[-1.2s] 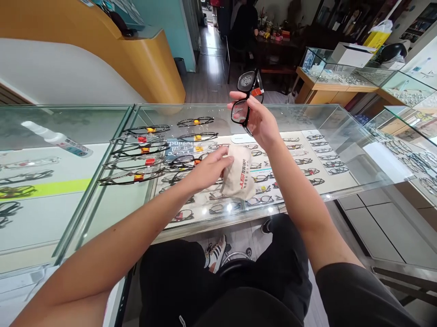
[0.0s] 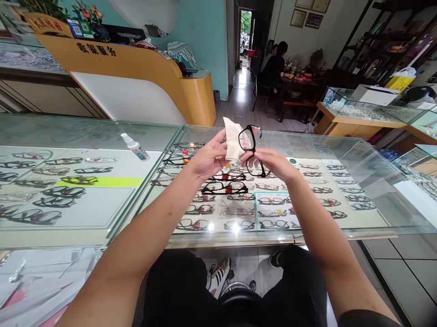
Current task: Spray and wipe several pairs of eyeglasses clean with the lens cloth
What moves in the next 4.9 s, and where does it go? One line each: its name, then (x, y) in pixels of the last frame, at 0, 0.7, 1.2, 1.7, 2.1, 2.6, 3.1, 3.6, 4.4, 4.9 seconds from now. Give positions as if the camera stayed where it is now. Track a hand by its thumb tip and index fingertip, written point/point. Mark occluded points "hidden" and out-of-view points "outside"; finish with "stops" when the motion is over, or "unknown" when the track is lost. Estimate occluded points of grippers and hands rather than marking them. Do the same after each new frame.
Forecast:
black-framed eyeglasses: (252, 152) (242, 155) (242, 154) (241, 155) (242, 155) (243, 159) (244, 159) (246, 159) (246, 158) (239, 162)
beige lens cloth: (234, 140) (229, 143) (233, 141) (233, 140) (238, 142) (239, 145) (235, 146) (238, 148) (235, 149) (229, 149)
left hand: (233, 154)/(236, 127) (233, 140)/(227, 137) (233, 140)/(231, 131) (232, 144)/(230, 126) (241, 145)/(240, 140) (245, 153)/(243, 149) (234, 139)/(236, 150) (245, 153)/(239, 149) (246, 154)/(241, 149) (236, 143)/(235, 154)
right hand: (253, 153)/(241, 161) (243, 157)/(231, 165) (241, 156)/(230, 163) (240, 157)/(230, 166) (241, 158)/(230, 168) (243, 158)/(234, 174) (243, 157)/(234, 173) (244, 156)/(240, 173) (244, 155)/(240, 172) (238, 161)/(232, 178)

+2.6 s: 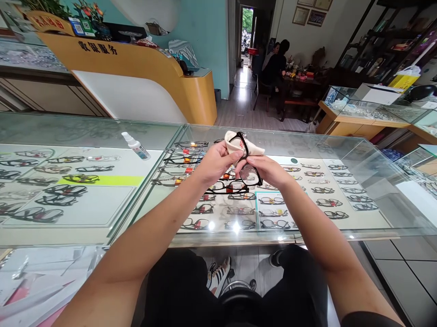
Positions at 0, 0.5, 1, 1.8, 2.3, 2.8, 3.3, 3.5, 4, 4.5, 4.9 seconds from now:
black-framed eyeglasses: (244, 159) (245, 159) (247, 159) (247, 158) (240, 162) (239, 163) (238, 163) (244, 157) (250, 151) (240, 159) (241, 160)
beige lens cloth: (240, 144) (236, 145) (239, 148) (236, 148) (230, 149) (230, 150) (228, 151) (235, 145) (227, 144) (215, 172) (230, 170)
left hand: (246, 152)/(244, 149) (235, 139)/(237, 149) (247, 153)/(240, 148) (247, 153)/(242, 149) (237, 143)/(237, 154) (237, 142)/(239, 150) (233, 138)/(238, 149) (245, 149)/(242, 148) (224, 127)/(229, 138) (226, 154)/(224, 165) (239, 169)/(230, 173)
right hand: (245, 158)/(235, 174) (244, 156)/(235, 173) (245, 156)/(241, 173) (246, 155)/(241, 172) (239, 161)/(233, 178) (238, 161)/(231, 179) (237, 161)/(229, 179) (243, 152)/(233, 170) (253, 145)/(240, 162) (247, 169)/(237, 168) (248, 166)/(236, 158)

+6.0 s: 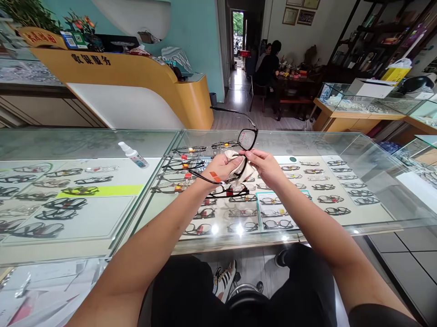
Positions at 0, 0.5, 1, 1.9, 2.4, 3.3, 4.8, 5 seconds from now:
black-framed eyeglasses: (244, 153) (244, 153) (245, 152) (244, 154) (262, 140) (245, 162) (248, 151) (248, 151)
beige lens cloth: (240, 165) (239, 165) (243, 166) (239, 165) (233, 162) (235, 177) (244, 166) (244, 166)
left hand: (246, 158)/(245, 163) (252, 164)/(247, 158) (250, 168)/(249, 155) (250, 160)/(245, 164) (241, 154)/(237, 162) (231, 159)/(232, 170) (248, 157)/(246, 163) (244, 154)/(245, 165)
right hand: (245, 152)/(242, 155) (245, 151)/(238, 154) (248, 148)/(242, 153) (246, 150)/(240, 156) (263, 137)/(258, 142) (253, 156)/(240, 156) (248, 151)/(245, 155) (247, 154)/(244, 157)

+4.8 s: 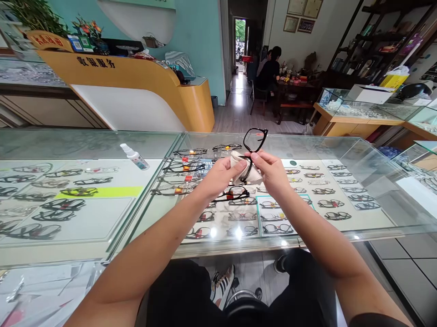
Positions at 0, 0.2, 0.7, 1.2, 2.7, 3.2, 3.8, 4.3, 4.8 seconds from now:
left hand: (249, 161)/(248, 166) (246, 158)/(246, 168) (256, 177)/(251, 163) (249, 161)/(247, 163) (244, 155)/(248, 162) (253, 168)/(248, 163) (245, 160)/(250, 163) (244, 158)/(248, 165) (243, 153)/(243, 169)

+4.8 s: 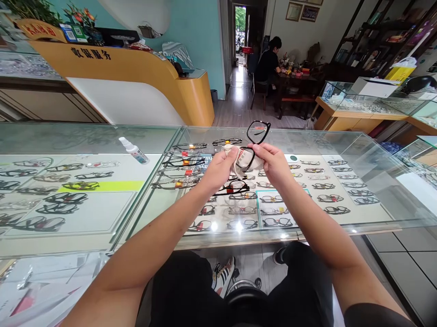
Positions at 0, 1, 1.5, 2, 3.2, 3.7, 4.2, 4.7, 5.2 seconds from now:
black-framed eyeglasses: (252, 146) (235, 165) (238, 161) (241, 162) (266, 143) (291, 128) (290, 126) (267, 137) (264, 136)
beige lens cloth: (244, 161) (228, 163) (232, 149) (231, 154) (225, 148) (266, 204) (268, 208) stops
left hand: (242, 147)/(242, 163) (235, 155)/(235, 158) (238, 148)/(238, 152) (243, 152)/(238, 159) (220, 135)/(226, 145) (269, 201)/(269, 208) (272, 198)/(261, 198) (255, 171)/(255, 158) (238, 154)/(240, 149)
right hand: (250, 147)/(250, 153) (238, 168)/(228, 168) (240, 157)/(238, 163) (241, 159)/(240, 167) (271, 134)/(268, 144) (297, 121)/(291, 129) (295, 123)/(288, 126) (271, 136)/(267, 139) (267, 140)/(262, 140)

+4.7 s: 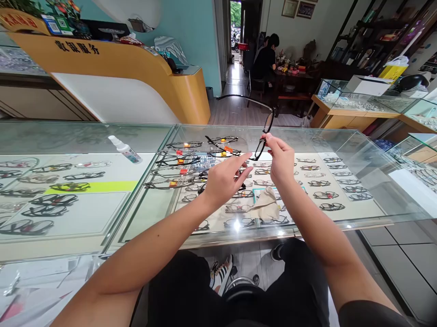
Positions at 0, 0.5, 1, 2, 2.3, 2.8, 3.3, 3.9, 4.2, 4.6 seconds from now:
black-framed eyeglasses: (263, 135) (259, 134) (237, 134) (235, 133) (238, 126) (238, 15) (235, 41) (236, 42) (241, 45) (240, 44)
left hand: (251, 169)/(251, 156) (233, 153)/(235, 147) (208, 134)/(211, 131) (204, 133)/(204, 120) (218, 141)/(205, 111) (220, 60)/outside (220, 68)/(183, 17) (234, 78)/(176, 2) stops
right hand: (266, 134)/(262, 137) (263, 138)/(257, 138) (265, 141)/(261, 139) (252, 147)/(266, 130) (257, 142)/(271, 121) (278, 63)/outside (265, 76)/(285, 25) (260, 79)/(285, 21) (260, 82)/(287, 25) (261, 81)/(292, 22)

